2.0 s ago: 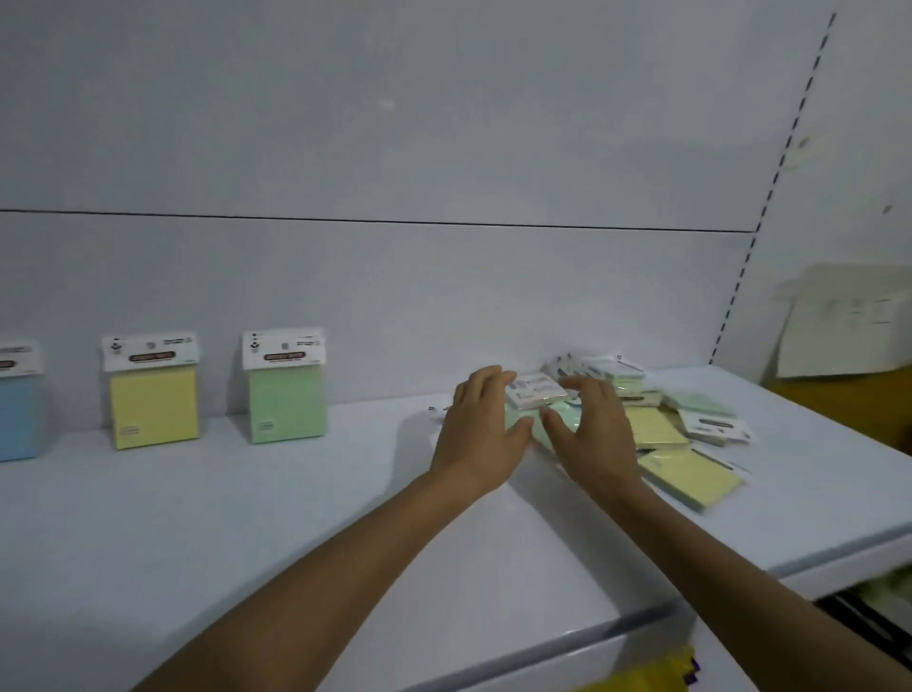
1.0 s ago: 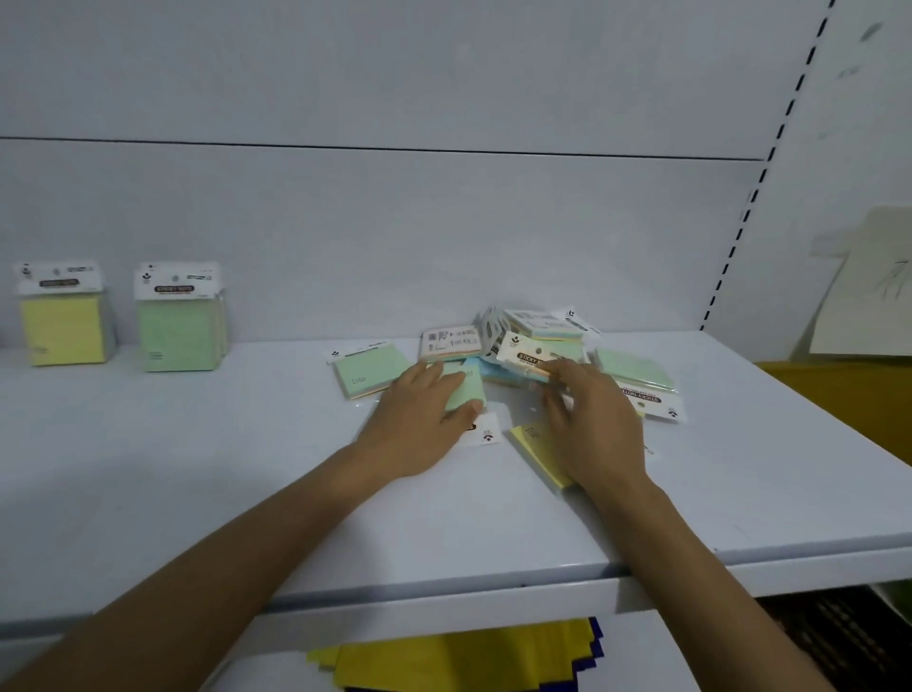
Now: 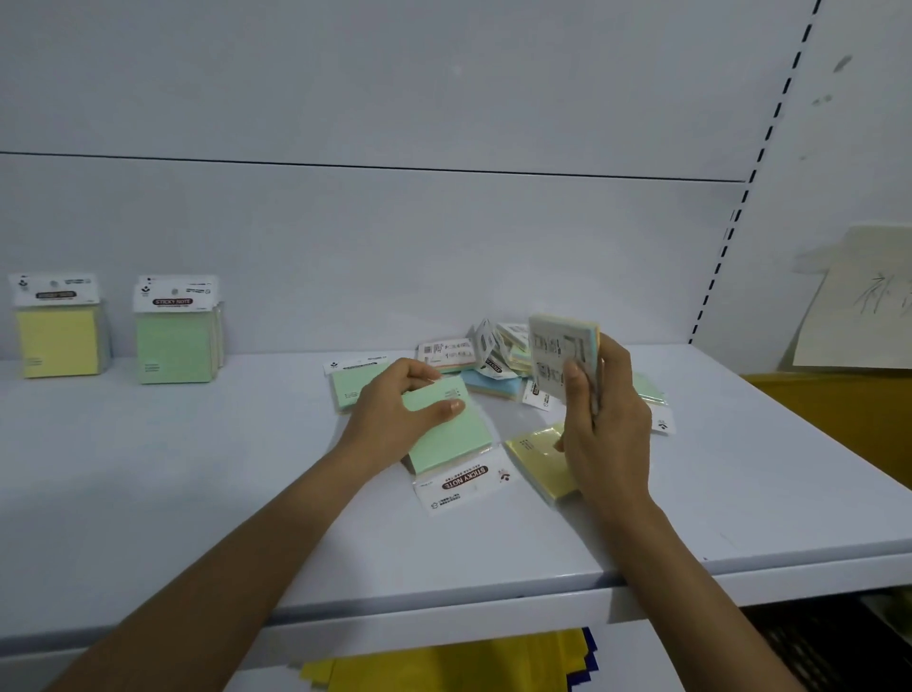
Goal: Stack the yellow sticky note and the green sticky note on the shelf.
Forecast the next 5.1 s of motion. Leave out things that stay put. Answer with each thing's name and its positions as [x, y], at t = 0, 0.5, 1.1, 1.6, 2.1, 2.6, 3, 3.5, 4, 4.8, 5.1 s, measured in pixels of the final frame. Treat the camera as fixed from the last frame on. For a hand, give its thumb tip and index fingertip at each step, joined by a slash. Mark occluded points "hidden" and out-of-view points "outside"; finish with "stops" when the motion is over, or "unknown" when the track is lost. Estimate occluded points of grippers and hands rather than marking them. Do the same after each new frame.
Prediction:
green sticky note pack: [450, 439] [448, 402] [445, 363] [420, 362] [368, 356] [103, 343] [124, 334] [173, 344] stops
yellow sticky note pack: [563, 360] [531, 371] [513, 344] [474, 359] [318, 314] [24, 352] [11, 344] [81, 337] [93, 337] [104, 336] [60, 325]
left hand: [460, 397]/[442, 374] [415, 367]/[412, 357] [424, 373]/[437, 354] [450, 382]/[454, 350] [327, 341]/[330, 317] [39, 374]/[19, 355] outside [50, 355]/[30, 341] [51, 361]/[30, 328] [54, 366]/[28, 329] [45, 349]/[39, 296]
right hand: [573, 363]/[576, 334] [564, 395]/[554, 355] [550, 383]/[544, 342] [485, 397]/[513, 346] [359, 334]/[371, 328] [79, 351]/[76, 345] [138, 331]/[138, 317] [175, 356]/[202, 330] [160, 366]/[204, 330] [159, 384]/[193, 338] [147, 378]/[237, 329]

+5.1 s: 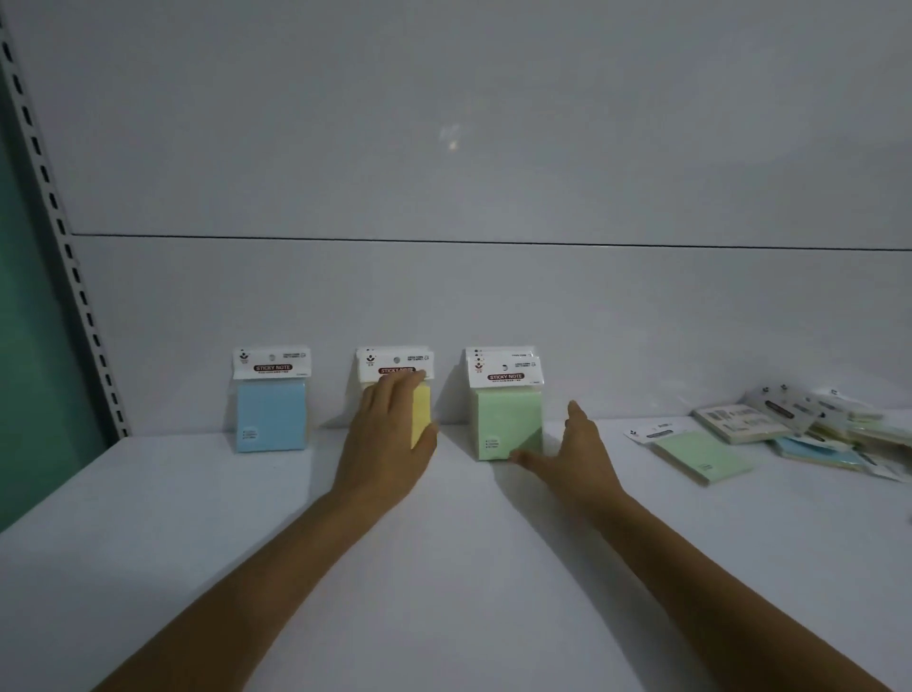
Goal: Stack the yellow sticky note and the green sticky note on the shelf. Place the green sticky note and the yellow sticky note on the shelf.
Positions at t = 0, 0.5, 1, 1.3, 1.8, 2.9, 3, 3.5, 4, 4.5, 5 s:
green sticky note pack: [694, 452] [694, 452] [741, 463] [748, 462] [747, 440] [751, 441] [752, 441] [748, 432] [661, 433] [562, 433] [521, 419]
yellow sticky note pack: hidden hidden outside outside outside outside outside outside [798, 466] [545, 445] [410, 419]
left hand: [432, 422]/[421, 370] [792, 490]/[740, 434] [793, 476]/[702, 453] [789, 487]/[710, 405] [776, 450]/[756, 429] [756, 445]/[758, 433] [767, 446]/[757, 430] [798, 464]/[746, 426] [658, 464]/[656, 431] [487, 445]/[487, 429] [400, 429]/[393, 422]
right hand: [511, 451]/[569, 400] [891, 510]/outside [831, 488]/[835, 456] [840, 496]/[848, 447] [826, 445]/[827, 380] [829, 451]/[825, 426] [830, 457]/[818, 432] [817, 461]/[815, 430] [681, 445]/[673, 440] [551, 405]/[538, 413] [523, 416]/[542, 400]

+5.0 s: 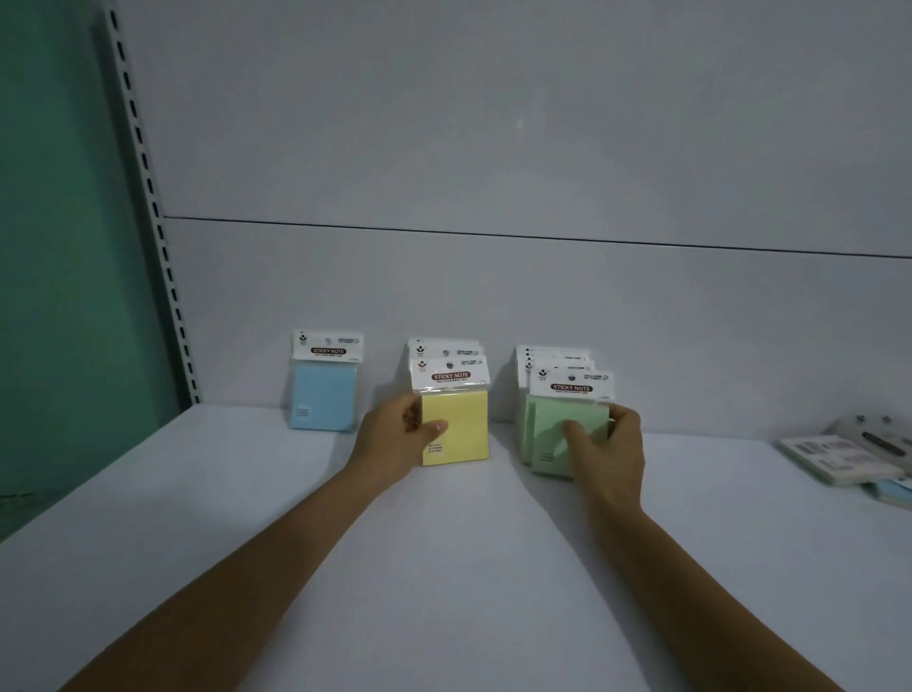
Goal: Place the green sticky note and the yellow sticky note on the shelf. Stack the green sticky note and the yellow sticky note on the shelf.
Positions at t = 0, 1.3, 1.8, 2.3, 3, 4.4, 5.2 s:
yellow sticky note pack: [453, 414] [444, 403] [443, 403] [440, 404] stops
green sticky note pack: [838, 458] [838, 458] [838, 458] [838, 458] [838, 458] [893, 483] [890, 440]
left hand: [443, 423]/[437, 415] [452, 435]/[420, 411] [451, 441]/[416, 396] [439, 412]/[399, 361] outside outside/[891, 461] outside/[888, 446]
right hand: [571, 423]/[593, 408] [541, 441]/[587, 399] [535, 441]/[582, 394] [553, 420]/[621, 387] outside outside outside

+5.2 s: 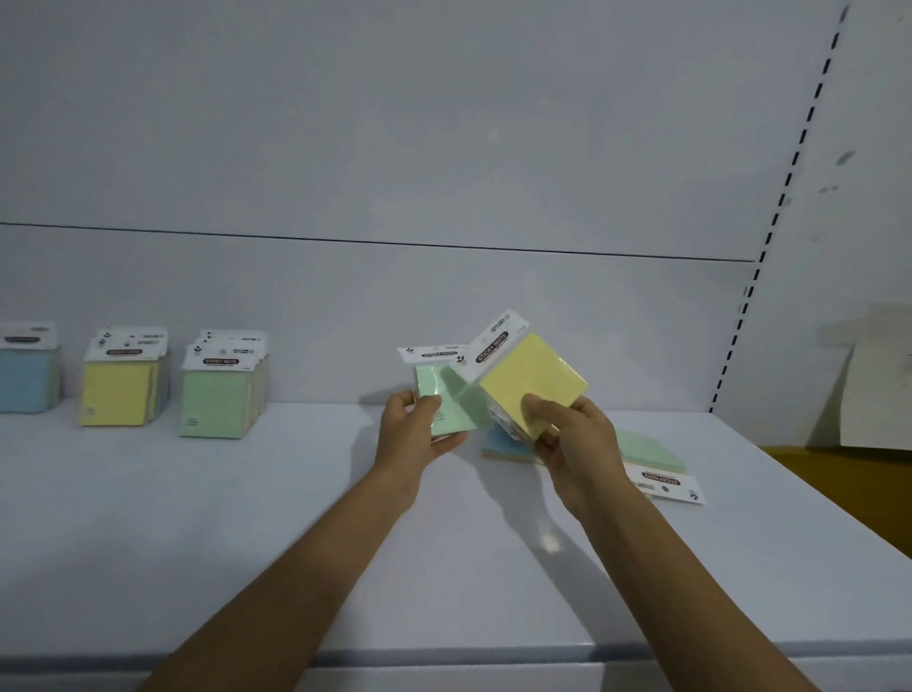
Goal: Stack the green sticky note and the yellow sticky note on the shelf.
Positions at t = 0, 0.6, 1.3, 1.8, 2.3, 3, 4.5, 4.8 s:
green sticky note pack: [445, 392] [284, 415] [136, 427] [219, 398] [209, 399] [222, 400] stops
yellow sticky note pack: [523, 377] [342, 449] [279, 381] [290, 364] [256, 384] [124, 391] [152, 385] [111, 382]
left hand: [437, 397]/[432, 396] [305, 433]/[287, 411] [110, 437]/[124, 420] [198, 402]/[189, 407] [204, 404]/[181, 387] [79, 407]/[72, 397] [97, 411]/[101, 393] [59, 378]/[56, 349]
right hand: [521, 402]/[534, 391] [351, 439]/[359, 426] [272, 383]/[290, 378] [274, 361]/[296, 353] [245, 381]/[255, 376] [114, 388]/[129, 385] [118, 418]/[149, 369] [95, 385]/[118, 338]

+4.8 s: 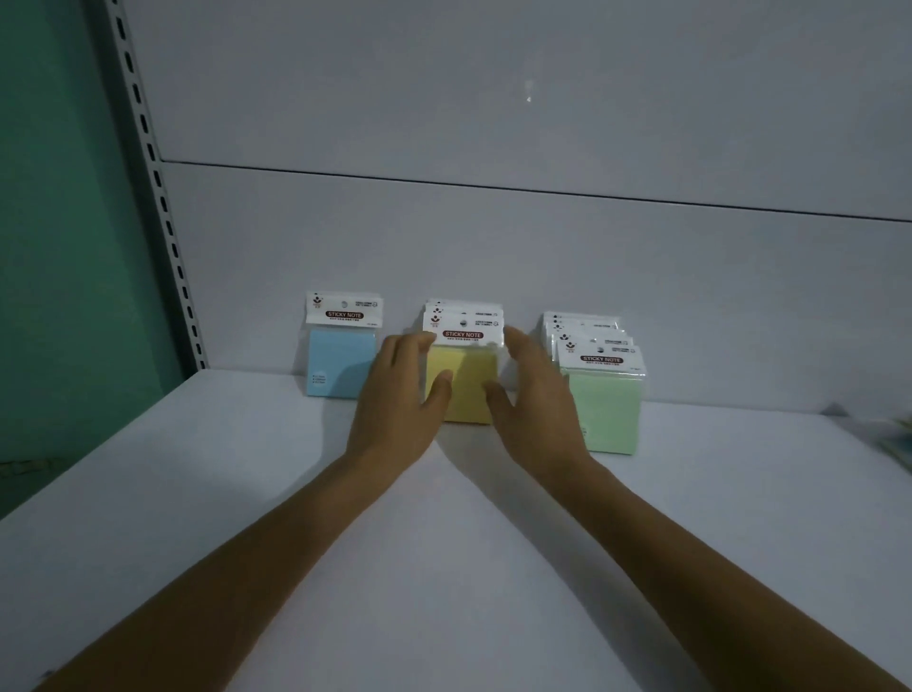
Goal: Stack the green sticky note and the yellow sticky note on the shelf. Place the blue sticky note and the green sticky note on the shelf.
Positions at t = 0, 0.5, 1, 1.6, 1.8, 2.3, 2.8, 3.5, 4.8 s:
blue sticky note pack: outside outside outside outside outside outside outside [875, 441] [517, 383]
green sticky note pack: outside outside outside outside outside outside outside outside [605, 392]
left hand: [448, 369]/[433, 333] [581, 442]/[548, 410] [574, 421]/[537, 357] outside outside outside outside/[911, 456] outside/[898, 421] [566, 398]/[559, 383]
right hand: [488, 379]/[503, 323] [591, 436]/[613, 397] [606, 423]/[636, 394] outside outside outside outside outside [623, 408]/[611, 380]

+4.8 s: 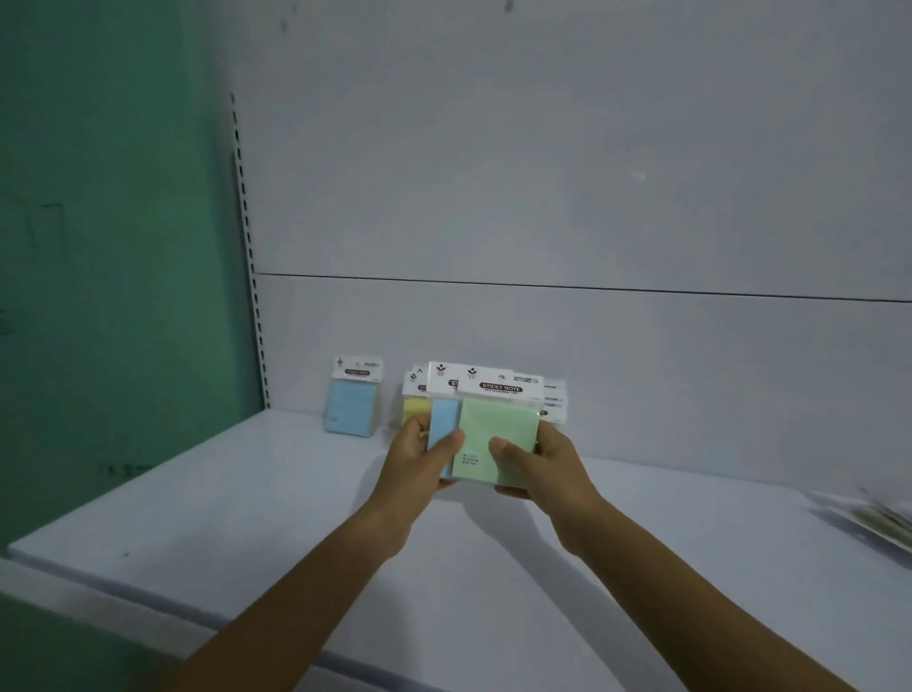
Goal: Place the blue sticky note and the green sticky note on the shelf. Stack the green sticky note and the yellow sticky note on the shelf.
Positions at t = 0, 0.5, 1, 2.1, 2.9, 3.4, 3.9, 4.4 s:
blue sticky note pack: [445, 421] [370, 409] [363, 403] [353, 403] [353, 403] [353, 403] [353, 403] hidden
green sticky note pack: [497, 428] [419, 415] [384, 421] [505, 428] [528, 450] stops
left hand: [454, 427]/[455, 418] [338, 412]/[340, 406] [331, 401]/[328, 397] [476, 444]/[471, 439] [505, 476]/[506, 445] [494, 461]/[483, 423] [795, 521]/[801, 506] outside
right hand: [497, 438]/[495, 418] [414, 420]/[422, 407] [380, 426]/[387, 412] [502, 434]/[513, 418] [513, 467]/[551, 432] [522, 465]/[574, 436] [785, 519]/[788, 492] outside

